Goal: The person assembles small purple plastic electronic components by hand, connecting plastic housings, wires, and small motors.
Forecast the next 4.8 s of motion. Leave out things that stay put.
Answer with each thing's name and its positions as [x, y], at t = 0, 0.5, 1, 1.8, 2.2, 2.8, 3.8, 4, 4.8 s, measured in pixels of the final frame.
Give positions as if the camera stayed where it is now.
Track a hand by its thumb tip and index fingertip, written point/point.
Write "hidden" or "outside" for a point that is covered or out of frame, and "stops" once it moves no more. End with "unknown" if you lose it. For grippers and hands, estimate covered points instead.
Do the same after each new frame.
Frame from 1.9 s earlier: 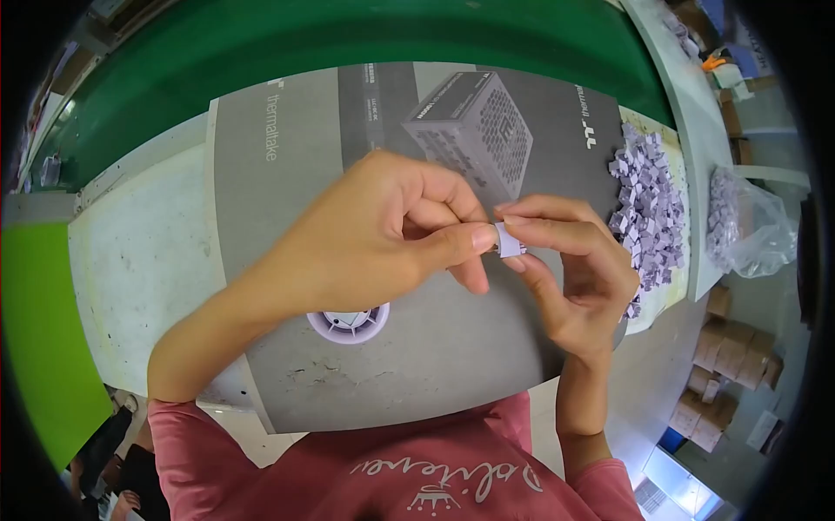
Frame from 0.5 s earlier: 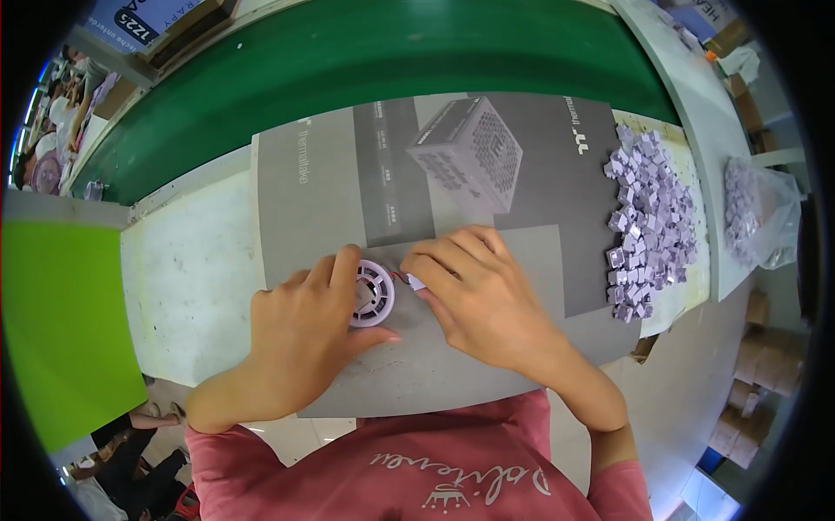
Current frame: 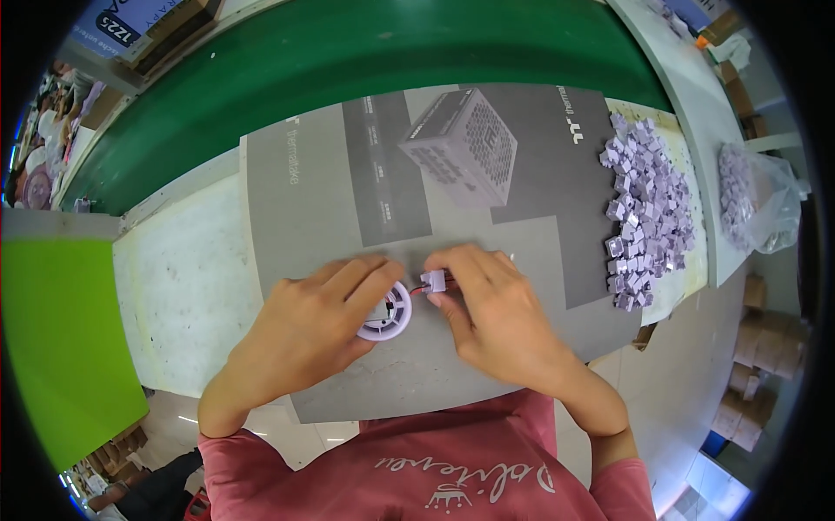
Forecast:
round purple fan housing with wires: [381, 309] [382, 311] [390, 307] [364, 251] [194, 120] [158, 143] stops
round purple fan housing with wires: hidden hidden [599, 15] [599, 15] [599, 15] hidden [364, 256] [317, 240] [317, 240]
small square purple plastic connector: [434, 280] [421, 300] [439, 292] [410, 231] [213, 105] [175, 131] stops
small square purple plastic connector: hidden hidden hidden hidden hidden hidden [635, 246] [615, 263] [505, 212]
left hand: [365, 335]/[395, 270] [370, 339]/[400, 272] [402, 356]/[411, 266] [387, 295]/[374, 203] [207, 136]/[195, 101] [531, 14]/[504, 13] [355, 271]/[336, 225] [390, 229]/[395, 209] [465, 227]/[467, 230]
right hand: [444, 302]/[434, 272] [436, 313]/[420, 285] [446, 309]/[443, 281] [478, 271]/[465, 214] [596, 224]/[612, 202] [600, 234]/[606, 208] [658, 247]/[620, 198] [639, 283]/[602, 215] [506, 231]/[509, 185]

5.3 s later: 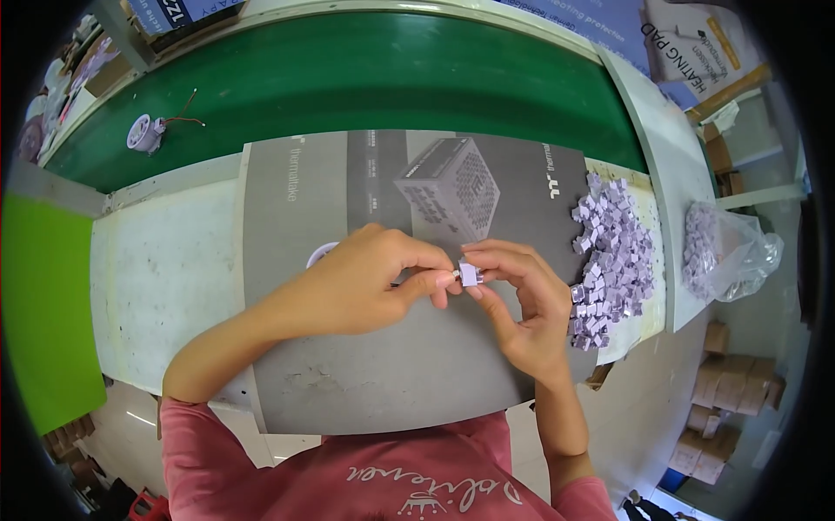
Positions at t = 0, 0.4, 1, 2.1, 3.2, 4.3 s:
round purple fan housing with wires: [322, 255] [322, 255] hidden [395, 302] [440, 336] [449, 284]
small square purple plastic connector: [470, 272] [464, 292] [445, 290] [456, 297] [526, 324] [477, 265]
left hand: [447, 278]/[447, 290] [440, 302]/[432, 310] [372, 283]/[378, 279] [391, 341]/[406, 275] [449, 393]/[479, 289] [467, 323]/[509, 210]
right hand: [473, 286]/[475, 255] [466, 305]/[465, 276] [452, 305]/[448, 276] [445, 317]/[443, 283] [487, 357]/[497, 316] [509, 285]/[515, 251]

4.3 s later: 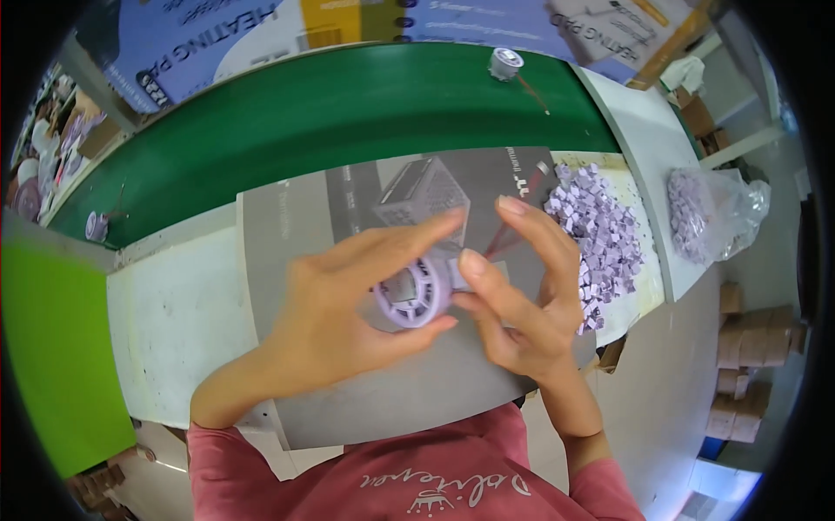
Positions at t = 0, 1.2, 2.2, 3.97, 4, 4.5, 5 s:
round purple fan housing with wires: [412, 289] [118, 199] stops
round purple fan housing with wires: [505, 64] [460, 75] [302, 300] [302, 300] [302, 300] [314, 306] [327, 311]
small square purple plastic connector: [459, 272] [179, 182] stops
small square purple plastic connector: hidden [556, 245] [504, 311] [437, 295] [435, 297] [417, 294] [406, 300]
left hand: [440, 321]/[454, 220] [478, 92]/[462, 77] [384, 301]/[389, 293] [415, 302]/[408, 319] [416, 307]/[409, 318] [385, 311]/[375, 296] [362, 314]/[374, 305]
right hand: [472, 284]/[456, 253] [553, 256]/[558, 232] [503, 331]/[501, 284] [437, 303]/[420, 273] [436, 303]/[419, 273] [427, 304]/[410, 276] [420, 311]/[404, 288]

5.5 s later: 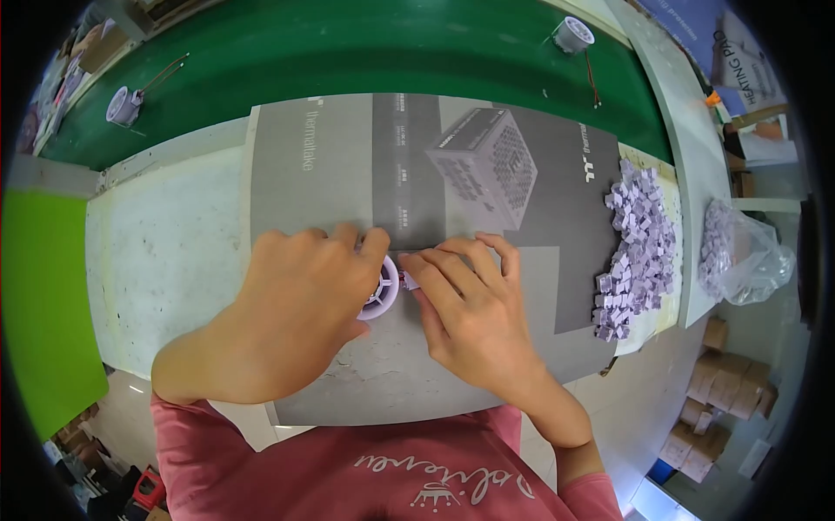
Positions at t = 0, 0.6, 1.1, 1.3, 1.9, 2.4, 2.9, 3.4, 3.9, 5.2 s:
round purple fan housing with wires: [373, 287] [410, 280] [445, 285] [457, 287] [281, 70] [218, 64] [179, 69] stops
round purple fan housing with wires: [573, 35] [573, 35] [573, 35] [573, 35] [573, 35] [573, 35] [539, 17] [385, 245] [369, 235] [369, 235]
small square purple plastic connector: [411, 279] [474, 274] [510, 284] [517, 282] [321, 53] [239, 49] [197, 58] stops
small square purple plastic connector: hidden hidden hidden hidden hidden hidden hidden [575, 278] [599, 302] [531, 256]
left hand: [346, 327]/[359, 259] [400, 337]/[411, 254] [436, 331]/[467, 236] [450, 331]/[484, 233] [304, 96]/[288, 39] [244, 40]/[226, 8] [469, 30]/outside [344, 260]/[330, 200] [448, 243]/[451, 234] [497, 271]/[484, 285]
right hand: [428, 291]/[410, 261] [467, 293]/[469, 243] [499, 295]/[503, 242] [512, 287]/[522, 239] [609, 265]/[631, 224] [591, 275]/[606, 250] [575, 273]/[586, 257] [572, 282]/[583, 260] [594, 328]/[610, 268] [527, 271]/[543, 230]

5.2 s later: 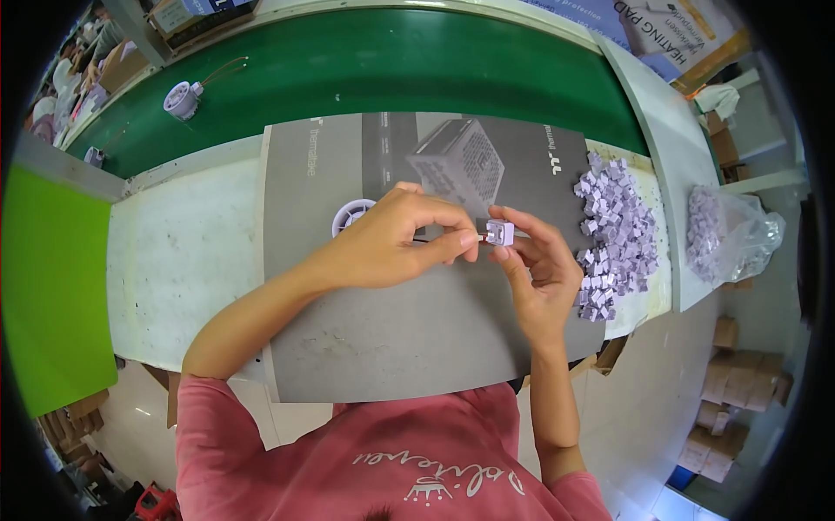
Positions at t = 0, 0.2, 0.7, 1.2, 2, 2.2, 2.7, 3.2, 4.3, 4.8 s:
round purple fan housing with wires: [352, 220] [352, 220] [352, 220] [352, 220] [352, 220] [352, 220] [352, 220] [352, 220] [352, 220] [375, 226]
small square purple plastic connector: [500, 233] [508, 237] [783, 267] hidden hidden hidden hidden hidden hidden hidden
small square purple plastic connector: hidden hidden hidden hidden [659, 257] [575, 245] [503, 224] [493, 236] [466, 249] [437, 250]
left hand: [467, 243]/[459, 259] [470, 237]/[466, 252] [443, 224]/[445, 220] [442, 220]/[443, 221] [438, 223]/[440, 225] [459, 223]/[457, 222] [472, 232]/[467, 240] [474, 238]/[468, 245] [419, 235]/[444, 206] [406, 244]/[425, 207]
right hand: [497, 247]/[507, 210] [506, 253]/[516, 216] [782, 265]/[787, 264] [701, 266]/[708, 256] [660, 260]/[664, 242] [594, 229]/[574, 217] [515, 225]/[498, 206] [481, 248]/[487, 212] [475, 264]/[472, 235] [443, 265]/[441, 242]

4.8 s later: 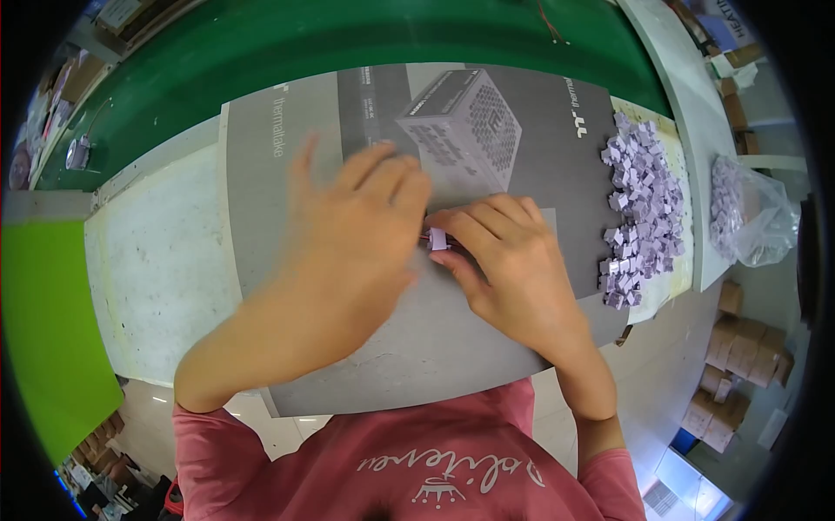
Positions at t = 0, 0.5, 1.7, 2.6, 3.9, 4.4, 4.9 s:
round purple fan housing with wires: [355, 225] [389, 238] [474, 268] [497, 293] [437, 189] [174, 72] [148, 88]
small square purple plastic connector: [438, 238] [437, 239] [565, 262] [570, 282] [491, 185] [193, 61] [167, 72]
left hand: [399, 236]/[420, 191] [372, 270]/[414, 209] [478, 333]/[524, 195] [467, 315]/[531, 214] [406, 237]/[456, 136] [181, 95]/[172, 66] outside
right hand: [447, 256]/[444, 229] [440, 257]/[438, 225] [553, 267]/[554, 235] [777, 251]/[671, 44] [527, 227]/[540, 155] [600, 263]/[614, 227] [592, 253]/[606, 228]

